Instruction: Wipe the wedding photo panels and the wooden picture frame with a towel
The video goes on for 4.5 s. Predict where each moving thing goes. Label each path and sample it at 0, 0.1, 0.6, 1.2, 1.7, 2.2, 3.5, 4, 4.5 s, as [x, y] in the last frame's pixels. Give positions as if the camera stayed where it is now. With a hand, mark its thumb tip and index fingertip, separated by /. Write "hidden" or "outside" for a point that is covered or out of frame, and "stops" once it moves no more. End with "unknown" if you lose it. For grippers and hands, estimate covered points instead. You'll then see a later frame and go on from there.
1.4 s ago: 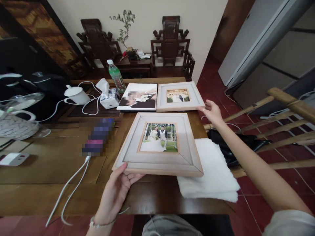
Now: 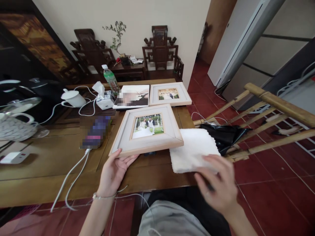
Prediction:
light wooden frame with garden wedding photo: [148, 127] [147, 127] [148, 128] [157, 127] stops
white folded towel: [193, 150] [193, 150] [212, 141] [231, 128] [186, 132] [186, 130] [185, 105] [189, 120] [192, 130]
left hand: [122, 150]/[120, 151] [122, 151]/[119, 151] [125, 150]/[124, 150] [138, 150]/[137, 147] [137, 137]/[135, 125] [141, 128]/[146, 119] [143, 126]/[145, 119] stops
right hand: [197, 170]/[197, 166] [188, 176]/[186, 172] [216, 148]/[218, 149] [231, 125]/[241, 127] [185, 145]/[174, 147] [193, 144]/[177, 144] [183, 114]/[175, 115] [192, 129]/[179, 127] [196, 144]/[180, 141]

